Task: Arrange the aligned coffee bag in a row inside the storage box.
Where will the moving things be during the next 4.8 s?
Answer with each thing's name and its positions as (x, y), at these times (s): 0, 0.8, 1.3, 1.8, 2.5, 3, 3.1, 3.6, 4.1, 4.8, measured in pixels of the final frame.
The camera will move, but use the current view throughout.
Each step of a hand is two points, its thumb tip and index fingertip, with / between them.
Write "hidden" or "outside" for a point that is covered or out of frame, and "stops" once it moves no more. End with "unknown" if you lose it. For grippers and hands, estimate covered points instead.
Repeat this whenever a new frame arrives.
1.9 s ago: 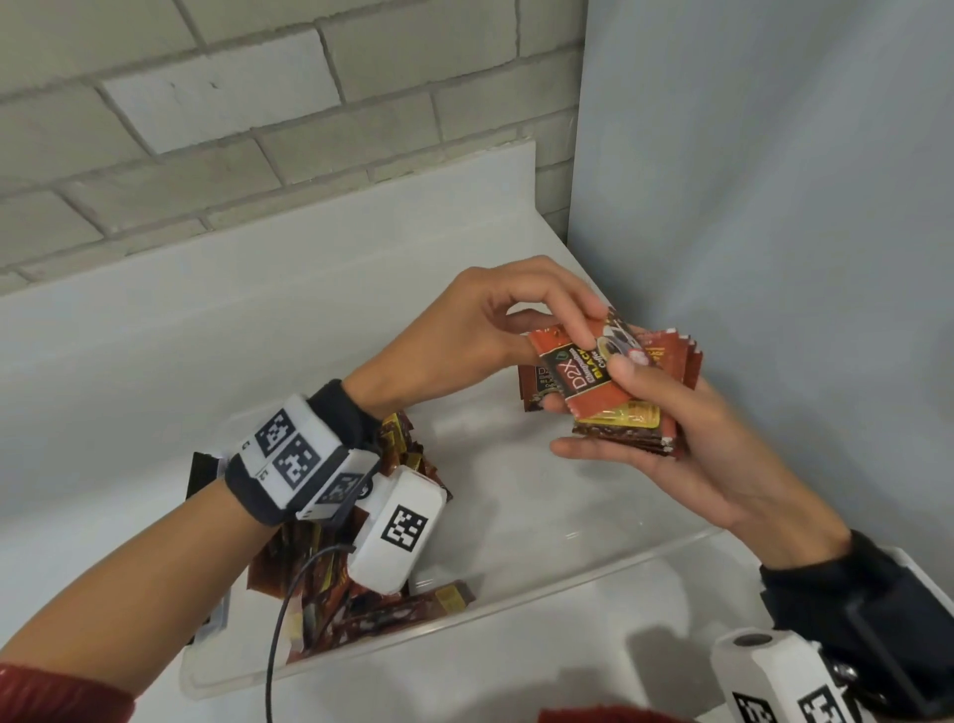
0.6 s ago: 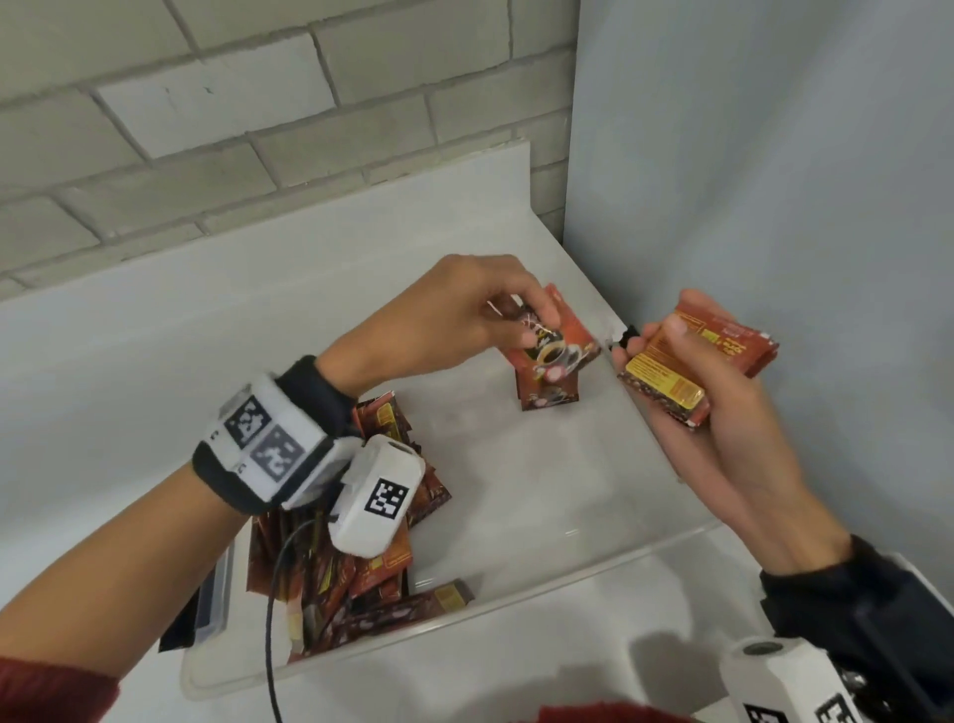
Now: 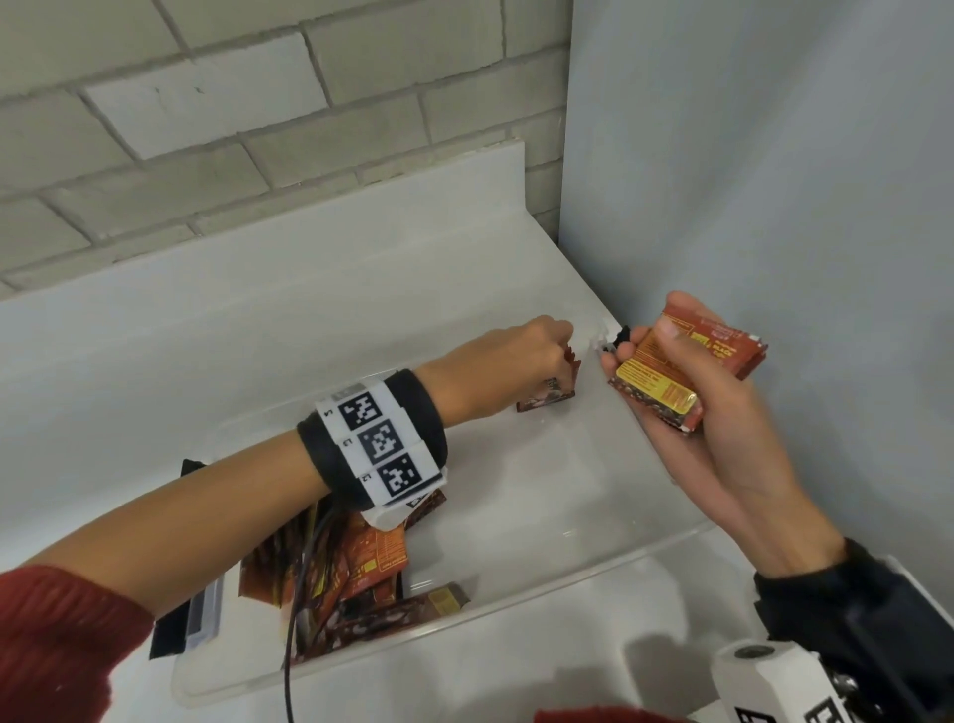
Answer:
stack of red coffee sachets: (686, 365) (656, 373) (670, 398) (648, 409) (674, 387) (684, 377) (684, 378) (676, 380) (653, 382) (658, 407)
red coffee sachet: hidden hidden (620, 353) (591, 376) (599, 369) (549, 386) (550, 388) (551, 390) (554, 390) (551, 446)
left hand: (542, 379)/(571, 383) (558, 351)/(570, 351) (594, 359)/(599, 328) (576, 344)/(582, 347) (581, 371)/(590, 309) (543, 385)/(574, 379) (546, 385)/(578, 382) (537, 377)/(555, 380) (549, 393)/(564, 391) (597, 375)/(604, 339)
right hand: (667, 326)/(665, 288) (643, 349)/(630, 301) (632, 333)/(598, 301) (625, 336)/(574, 329) (616, 382)/(621, 312) (693, 318)/(680, 294) (689, 319)/(679, 296) (681, 319)/(665, 298) (632, 358)/(617, 309) (625, 348)/(600, 313)

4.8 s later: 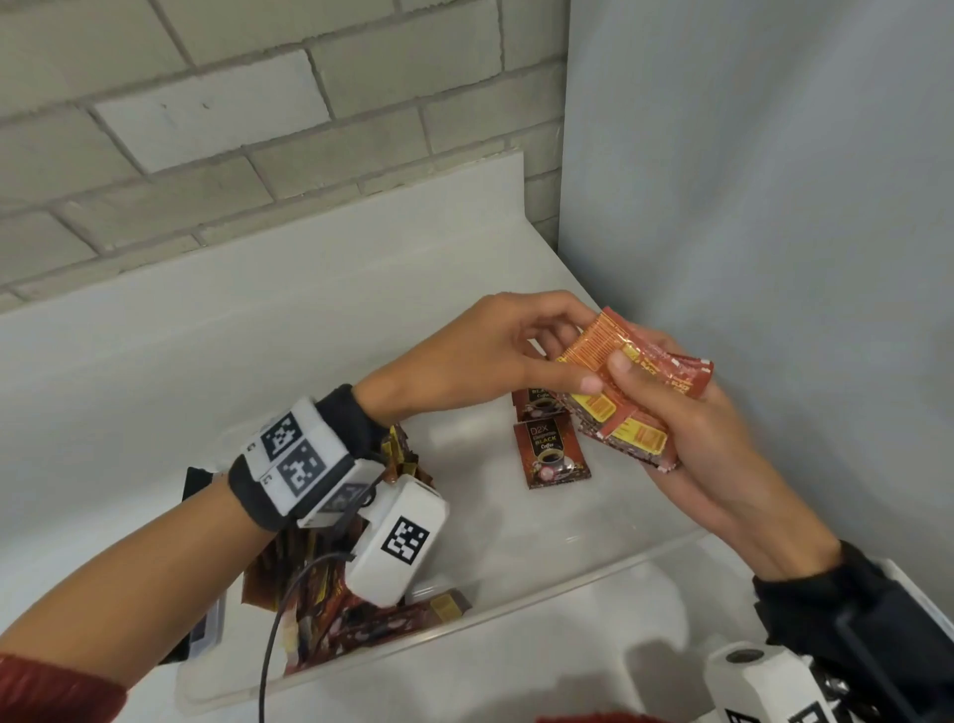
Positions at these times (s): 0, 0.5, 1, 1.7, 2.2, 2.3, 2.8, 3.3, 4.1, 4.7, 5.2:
stack of red coffee sachets: (656, 413) (633, 425) (653, 402) (680, 385) (675, 389) (677, 388) (678, 387) (677, 389) (646, 384) (637, 423) (643, 426)
red coffee sachet: (552, 450) (552, 450) (552, 450) (552, 450) (559, 505) (560, 507) (580, 504) (567, 403) hidden hidden hidden
red coffee sachet: (611, 370) (588, 391) (589, 380) (563, 455) (579, 466) (581, 466) (591, 475) (568, 398) hidden hidden hidden
red coffee sachet: hidden hidden hidden hidden hidden hidden hidden hidden hidden (634, 359) (601, 385)
left hand: (596, 381)/(602, 346) (577, 382)/(584, 366) (575, 347)/(572, 307) (564, 448)/(554, 424) (556, 468)/(555, 448) (558, 474)/(566, 430) (577, 477)/(568, 439) (533, 403)/(553, 368) (592, 344)/(572, 328) (601, 346)/(614, 324) (550, 343)/(582, 342)
right hand: (622, 354)/(598, 321) (612, 353)/(567, 348) (609, 374)/(598, 325) (683, 325)/(669, 308) (681, 324)/(662, 306) (684, 323)/(662, 306) (686, 324)/(662, 306) (683, 325)/(662, 306) (639, 347)/(618, 311) (720, 305)/(577, 319) (607, 364)/(569, 342)

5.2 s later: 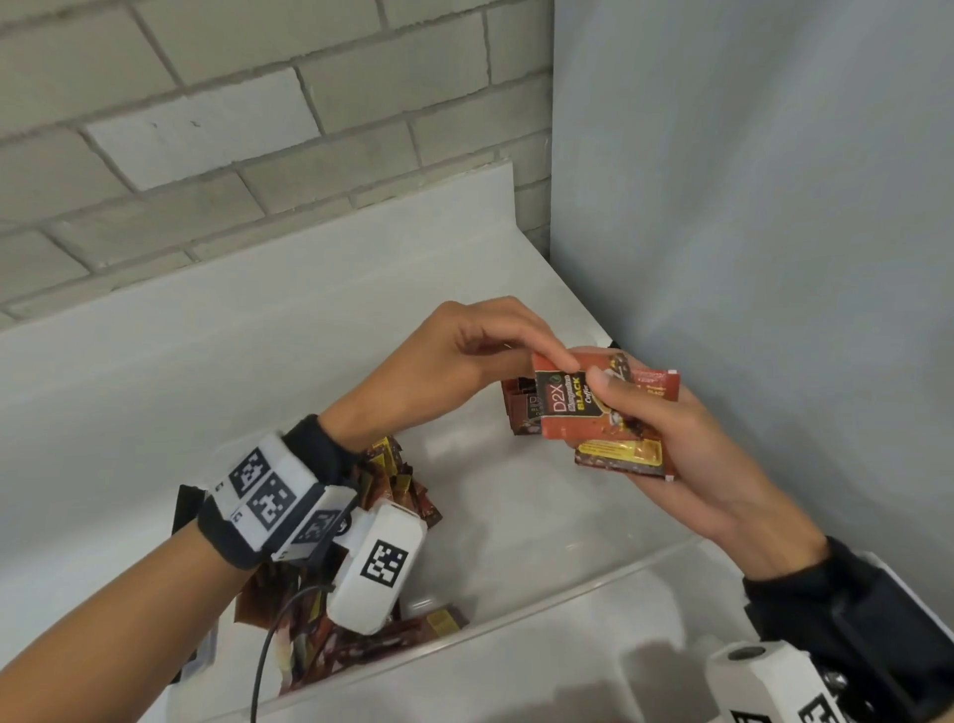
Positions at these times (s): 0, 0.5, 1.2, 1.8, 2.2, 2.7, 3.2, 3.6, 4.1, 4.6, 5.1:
stack of red coffee sachets: (632, 435) (648, 404) (666, 400) (639, 391) (663, 405) (619, 417) (638, 413) (640, 393) (673, 385) (670, 385) (655, 366)
red coffee sachet: (586, 397) (577, 402) (549, 409) (550, 415) (535, 416) (535, 416) (535, 416) (535, 416) hidden hidden hidden
red coffee sachet: hidden hidden hidden hidden (620, 381) (610, 354) (582, 388) (570, 388) (552, 412) (557, 413) (549, 416)
left hand: (539, 354)/(570, 352) (549, 395)/(577, 358) (541, 406)/(577, 407) (558, 399)/(564, 398) (590, 334)/(592, 337) (566, 345)/(583, 317) (538, 341)/(573, 341) (564, 390)/(586, 340) (544, 417)/(582, 406) (530, 417)/(556, 410) (564, 386)/(573, 382)
right hand: (594, 374)/(557, 352) (597, 375)/(592, 334) (657, 337)/(649, 322) (629, 354)/(603, 340) (623, 350)/(595, 333) (709, 304)/(570, 326) (605, 358)/(569, 353) (591, 383)/(574, 344) (668, 335)/(648, 312) (659, 339)/(642, 312) (642, 342)/(632, 322)

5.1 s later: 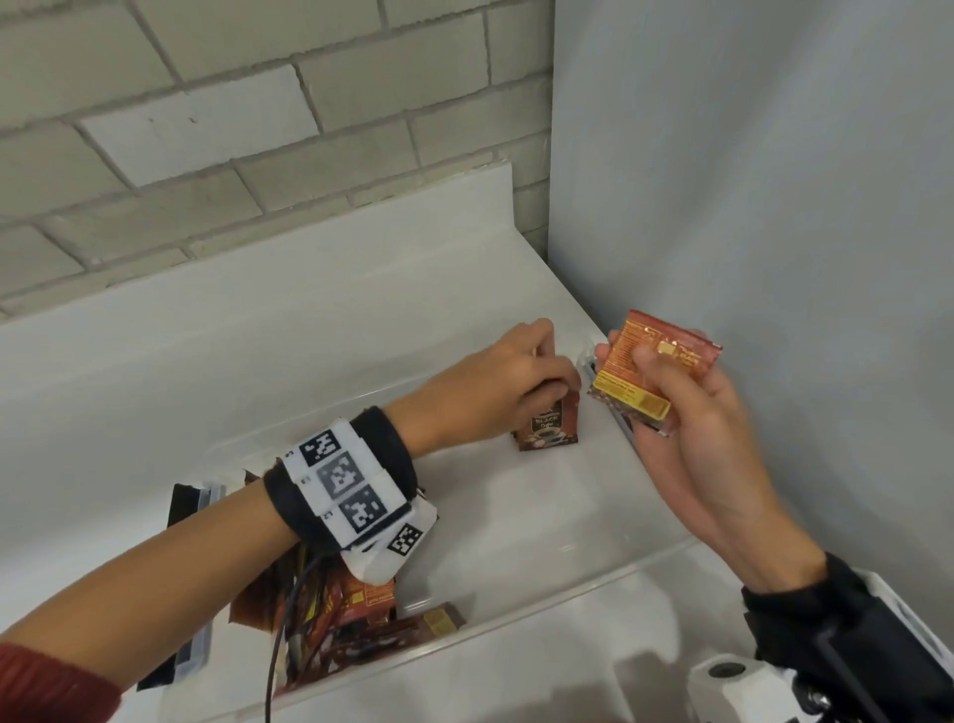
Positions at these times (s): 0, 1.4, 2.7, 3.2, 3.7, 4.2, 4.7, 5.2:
stack of red coffee sachets: (653, 368) (549, 396) (555, 412) (537, 422) (549, 414) stops
red coffee sachet: (547, 417) (539, 437) hidden hidden hidden hidden hidden hidden
left hand: (562, 387)/(571, 383) (529, 400)/(523, 394) (533, 452)/(566, 373) (475, 458)/(486, 442) (507, 459)/(548, 442) (515, 453)/(550, 428) (497, 458)/(523, 457) (333, 482)/(370, 450)
right hand: (641, 344)/(631, 324) (573, 373)/(564, 364) (547, 459)/(541, 446) (542, 466)/(533, 458) (556, 458)/(544, 430) (563, 450)/(544, 427) (563, 450)/(543, 425) (447, 496)/(456, 478)

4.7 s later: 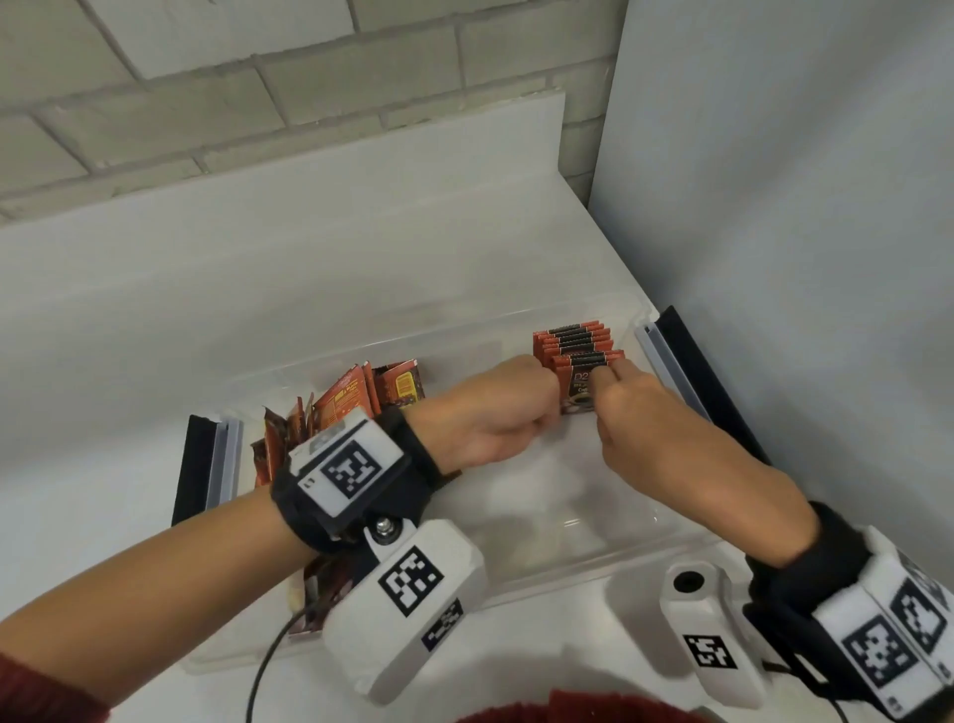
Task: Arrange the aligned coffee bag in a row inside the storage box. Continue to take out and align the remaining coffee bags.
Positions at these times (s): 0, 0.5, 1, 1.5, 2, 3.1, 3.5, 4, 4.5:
large bunch of coffee sachets: hidden (377, 452) (358, 448) (319, 458) (394, 425) (703, 346) (678, 351) (700, 295) (717, 291)
red coffee sachet: hidden hidden hidden hidden (508, 504) (531, 474) (460, 535) (431, 571) (431, 571)
left hand: (532, 419)/(569, 421) (363, 429)/(403, 398) (300, 474)/(347, 454) (310, 451)/(317, 448) (416, 377)/(436, 370) (576, 482)/(542, 391) (438, 531)/(488, 492) (540, 438)/(528, 450) (590, 466)/(544, 442)
right hand: (603, 417)/(582, 388) (481, 454)/(489, 436) (393, 597)/(372, 540) (384, 544)/(352, 526) (505, 464)/(486, 437) (742, 349)/(705, 320) (713, 353)/(678, 324) (742, 293)/(718, 259) (763, 294)/(729, 259)

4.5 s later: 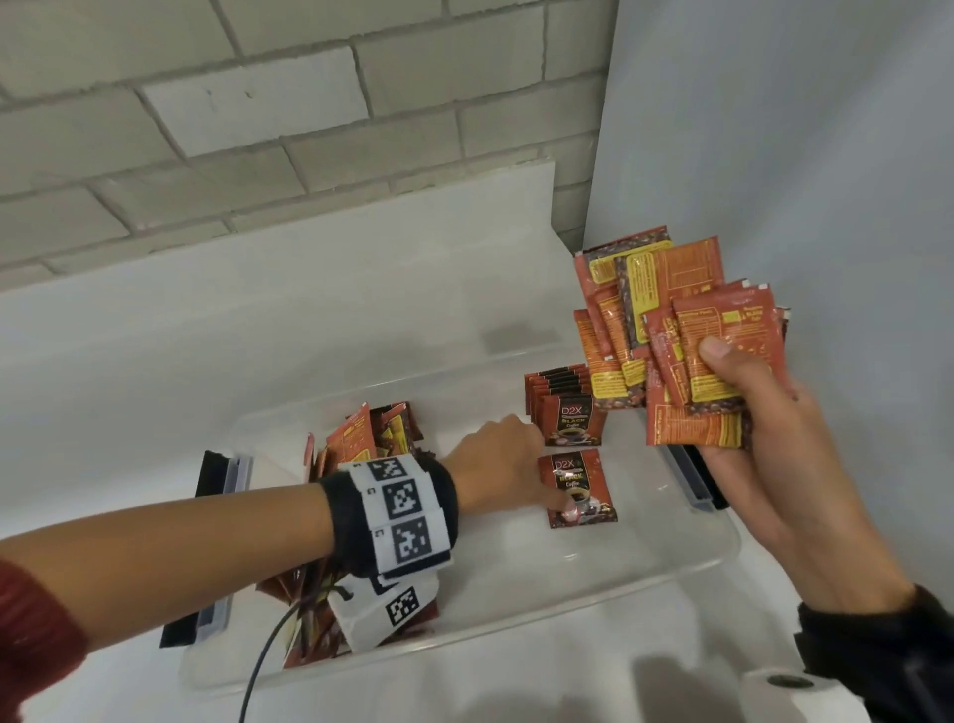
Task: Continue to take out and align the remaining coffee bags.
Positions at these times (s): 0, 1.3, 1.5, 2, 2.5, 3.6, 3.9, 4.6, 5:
large bunch of coffee sachets: (678, 337) (680, 337) (664, 337) (589, 379) (579, 372) (512, 362) (511, 351) (495, 310) (500, 293)
red coffee sachet: (577, 487) (580, 427) (571, 427) stops
small bunch of coffee sachets: hidden hidden hidden hidden hidden (572, 392) (559, 399) (576, 402) (571, 368)
left hand: (580, 503)/(534, 479) (599, 406)/(579, 358) (560, 255)/(564, 300) (556, 279)/(600, 276) (559, 315)/(595, 275) (535, 368)/(560, 298) (527, 325)/(548, 300) (500, 300)/(515, 270) (524, 312)/(528, 275)
right hand: (715, 340)/(690, 309) (710, 337)/(689, 308) (696, 339)/(670, 310) (590, 359)/(575, 328) (565, 359)/(606, 306) (555, 393)/(552, 326) (549, 415)/(560, 360) (551, 423)/(561, 377) (562, 365)/(548, 345)

